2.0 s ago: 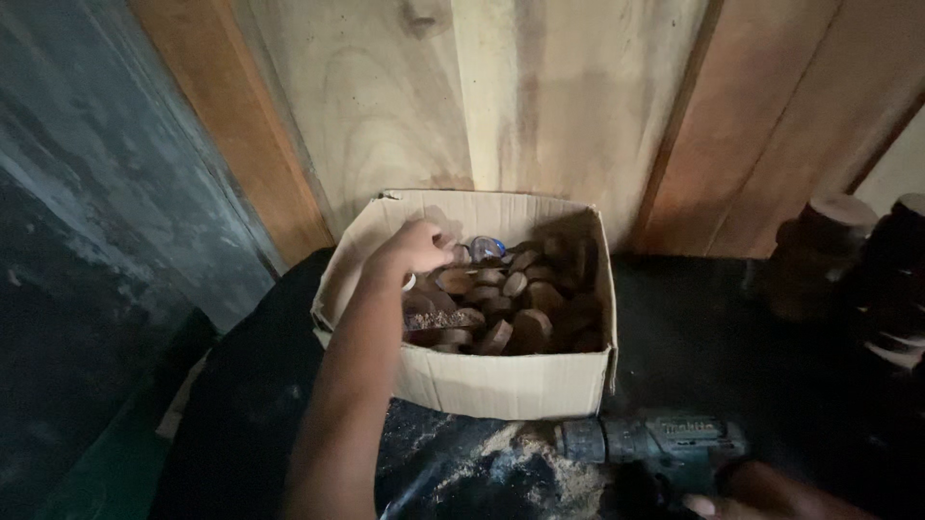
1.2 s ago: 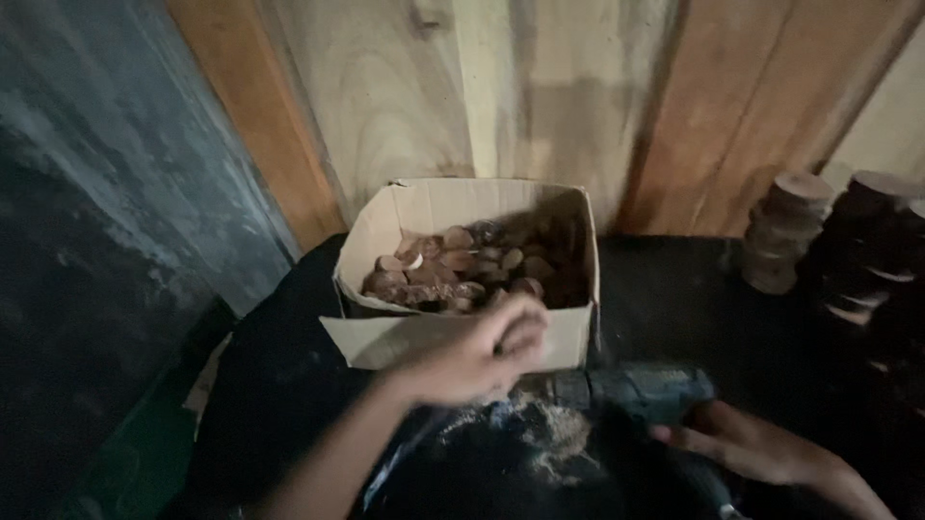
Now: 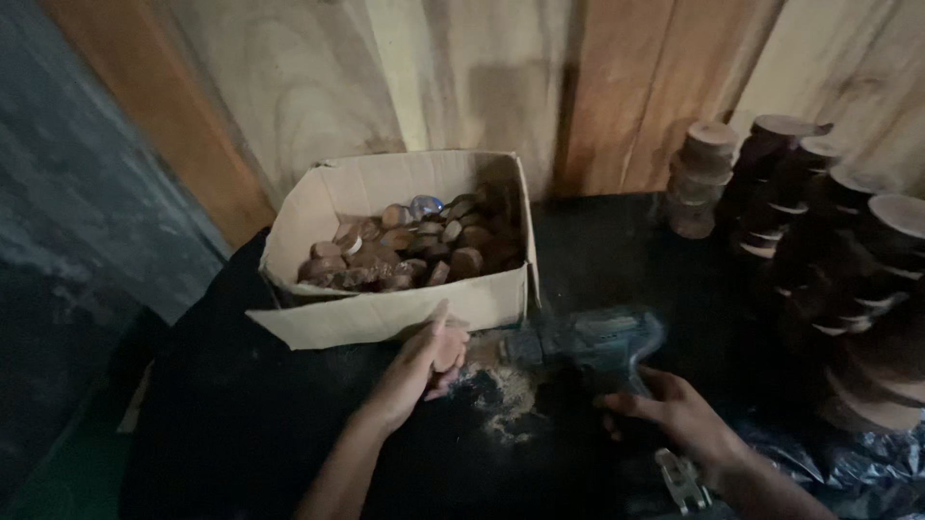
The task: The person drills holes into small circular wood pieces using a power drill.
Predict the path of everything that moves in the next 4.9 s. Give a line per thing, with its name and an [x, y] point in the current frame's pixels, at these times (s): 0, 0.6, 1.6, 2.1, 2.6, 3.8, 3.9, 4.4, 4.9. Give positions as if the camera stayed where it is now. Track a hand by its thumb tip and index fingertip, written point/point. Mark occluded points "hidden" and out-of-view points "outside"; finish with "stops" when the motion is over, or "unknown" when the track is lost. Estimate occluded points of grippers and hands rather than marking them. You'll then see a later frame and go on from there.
teal Makita cordless drill: [610, 344] [698, 321] [646, 343] stops
left hand: [440, 323]/[463, 311] [491, 320]/[500, 360] [480, 326]/[520, 357] [485, 327]/[527, 355] [489, 328]/[518, 351] [507, 349]/[516, 339] [507, 350]/[513, 339] [511, 353]/[521, 335] [514, 358]/[519, 345]
right hand: [625, 392]/[605, 385] [690, 354]/[648, 344] [632, 376]/[600, 380] [625, 386]/[597, 384] [626, 383]/[599, 382] [631, 382]/[607, 384] [633, 382]/[605, 379] [633, 385]/[601, 383] [634, 367]/[611, 381]

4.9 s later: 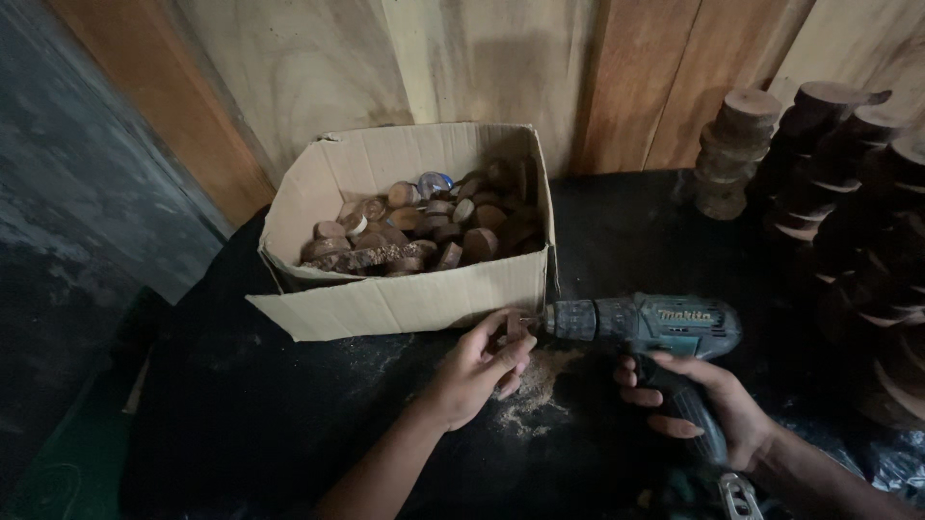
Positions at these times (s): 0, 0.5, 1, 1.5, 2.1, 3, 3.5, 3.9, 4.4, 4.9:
right hand: [658, 357]/[631, 371] [652, 365]/[635, 379] [655, 369]/[641, 372] [658, 373]/[643, 373] [651, 362]/[640, 370] [653, 369]/[634, 373] [652, 373]/[640, 373] [656, 377]/[641, 376] stops

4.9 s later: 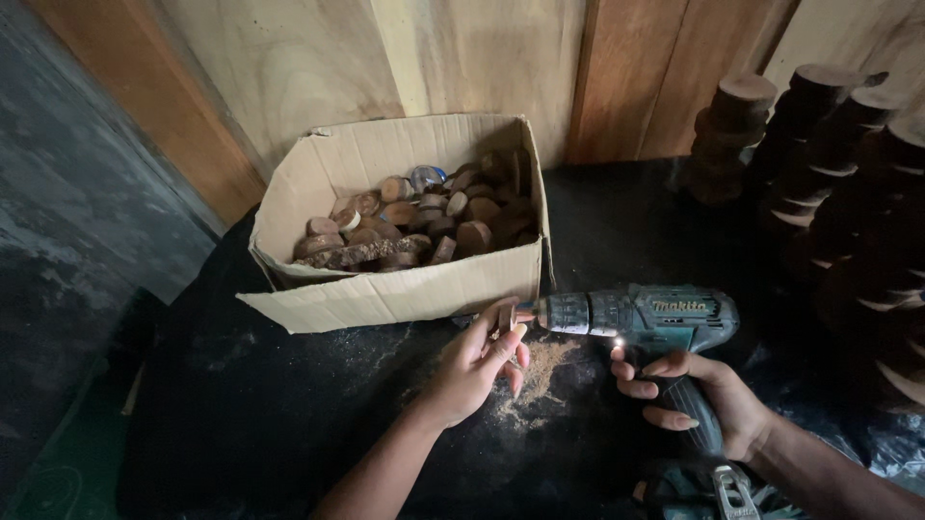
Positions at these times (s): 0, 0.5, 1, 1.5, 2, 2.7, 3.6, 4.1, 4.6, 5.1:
left hand: [518, 335]/[533, 320] [520, 341]/[529, 320] [519, 343]/[533, 321] [523, 344]/[532, 312] [525, 345]/[534, 308] [528, 347]/[532, 340] [532, 349]/[532, 342] [530, 351]/[535, 336] stops
right hand: [654, 371]/[619, 359] [656, 372]/[627, 365] [652, 365]/[621, 356] [650, 360]/[628, 359] [649, 358]/[637, 375] stops

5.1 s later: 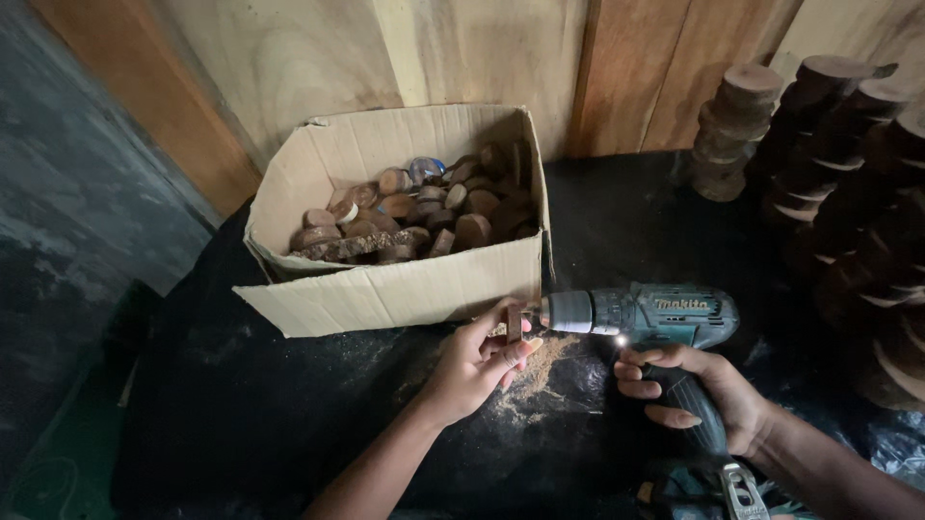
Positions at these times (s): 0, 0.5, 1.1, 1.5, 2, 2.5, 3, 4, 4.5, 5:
left hand: [531, 347]/[536, 330] [532, 348]/[538, 320] [533, 348]/[540, 308] [533, 349]/[537, 316] [533, 349]/[539, 321] [533, 349]/[537, 325] [533, 350]/[538, 323] [533, 349]/[537, 330] [531, 350]/[538, 324] [532, 351]/[537, 322]

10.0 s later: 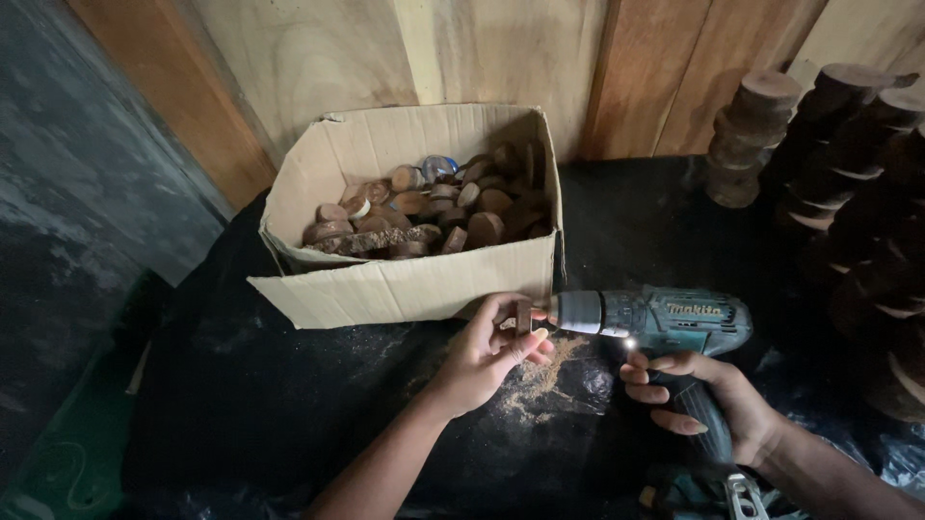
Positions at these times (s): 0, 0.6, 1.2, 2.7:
small round wood slice: [523, 318] [525, 320] [529, 325] [501, 322]
left hand: [537, 340]/[537, 310] [542, 345]/[544, 313] [547, 353]/[544, 316] [498, 314]/[531, 301]
right hand: [659, 366]/[645, 366] [657, 364]/[644, 368] [653, 367]/[635, 369] [674, 354]/[638, 345]

